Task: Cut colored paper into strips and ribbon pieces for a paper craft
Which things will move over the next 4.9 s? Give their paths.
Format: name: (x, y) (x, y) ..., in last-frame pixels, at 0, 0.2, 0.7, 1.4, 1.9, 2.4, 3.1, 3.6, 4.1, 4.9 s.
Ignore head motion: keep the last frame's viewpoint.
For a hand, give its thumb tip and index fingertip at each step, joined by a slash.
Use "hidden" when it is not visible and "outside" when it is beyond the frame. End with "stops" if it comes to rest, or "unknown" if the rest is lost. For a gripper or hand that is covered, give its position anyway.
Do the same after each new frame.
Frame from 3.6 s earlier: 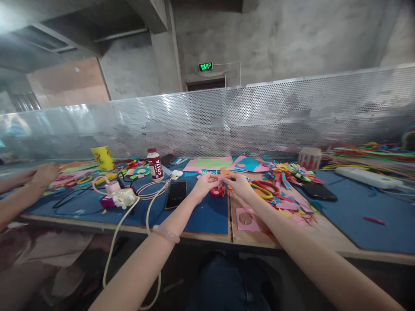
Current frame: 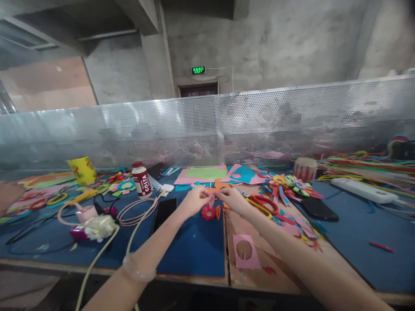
pink paper petal: (211, 201) (205, 202) (197, 201) (188, 210) (189, 208) (190, 206) (188, 207) stops
orange paper petal: (218, 212) (218, 211) (217, 203) (191, 204) stops
blue paper sheet with cutout: (244, 175) (244, 175) (244, 175) (244, 175) (244, 175) (244, 175) (244, 175) (244, 175) (245, 172) (213, 151)
scissors with yellow and red handles: (261, 204) (261, 204) (261, 204) (261, 204) (261, 204) (261, 204) (261, 204) (253, 202) (254, 197) (246, 185)
left hand: (213, 198)/(211, 199) (207, 198)/(204, 200) (197, 194)/(194, 198) (185, 201)/(184, 206) (191, 200)/(189, 202) (194, 204)/(193, 205) (197, 192)/(199, 191) unknown
right hand: (216, 193)/(216, 199) (219, 201)/(219, 199) (221, 200)/(213, 194) (197, 199)/(191, 196) (214, 184)/(210, 185) (220, 186)/(220, 188) (239, 204)/(235, 205) (256, 206)/(262, 206) (256, 200)/(262, 205) (249, 186)/(249, 191)

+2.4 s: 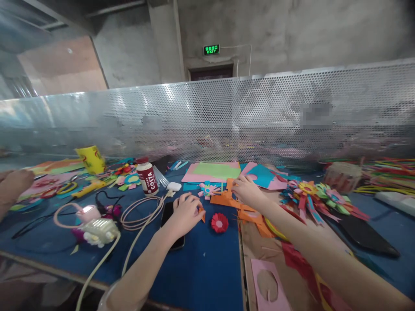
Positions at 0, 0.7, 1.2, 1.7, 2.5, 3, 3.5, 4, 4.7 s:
blue paper sheet with cutout: (261, 175) (261, 175) (261, 175) (262, 173) (228, 148) (217, 170) (218, 163) (217, 166) (220, 175)
scissors with yellow and red handles: (276, 227) (276, 227) (274, 213) (276, 208) (270, 195) (276, 188) (277, 187) (286, 189) (279, 200)
left hand: (204, 211)/(202, 211) (208, 197)/(210, 196) unknown
right hand: (234, 191)/(233, 193) (260, 220)/(253, 219) (277, 219)/(284, 220) (278, 213)/(285, 219) (273, 197)/(272, 203) (276, 195)/(271, 192) (267, 195)/(273, 201) (280, 184)/(283, 188) (275, 189)/(275, 199)

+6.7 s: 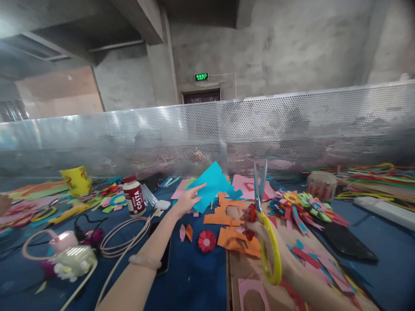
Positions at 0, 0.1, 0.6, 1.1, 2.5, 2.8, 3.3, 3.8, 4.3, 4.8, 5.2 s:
blue paper sheet with cutout: (212, 186) (210, 185) (212, 189) (230, 208) (198, 166) (186, 157) (192, 157) (195, 157) (197, 159) stops
scissors with yellow and red handles: (262, 221) (264, 217) (267, 204) (254, 209) (253, 213) (247, 220) stops
left hand: (202, 199)/(207, 186) (198, 196)/(204, 184) (189, 186)/(204, 182) (222, 197)/(235, 201) (197, 175)/(197, 172) (188, 170)/(188, 169) (192, 170)/(194, 170) (196, 172)/(197, 172) (197, 173)/(195, 180) (199, 173)/(198, 177) (200, 173)/(200, 173)
right hand: (247, 223)/(246, 218) (249, 218)/(249, 212) (256, 207)/(261, 189) (249, 211)/(248, 200) (239, 215)/(244, 213) (234, 219)/(239, 221) (235, 223)/(233, 223) (235, 222)/(234, 223) (236, 220)/(234, 222) stops

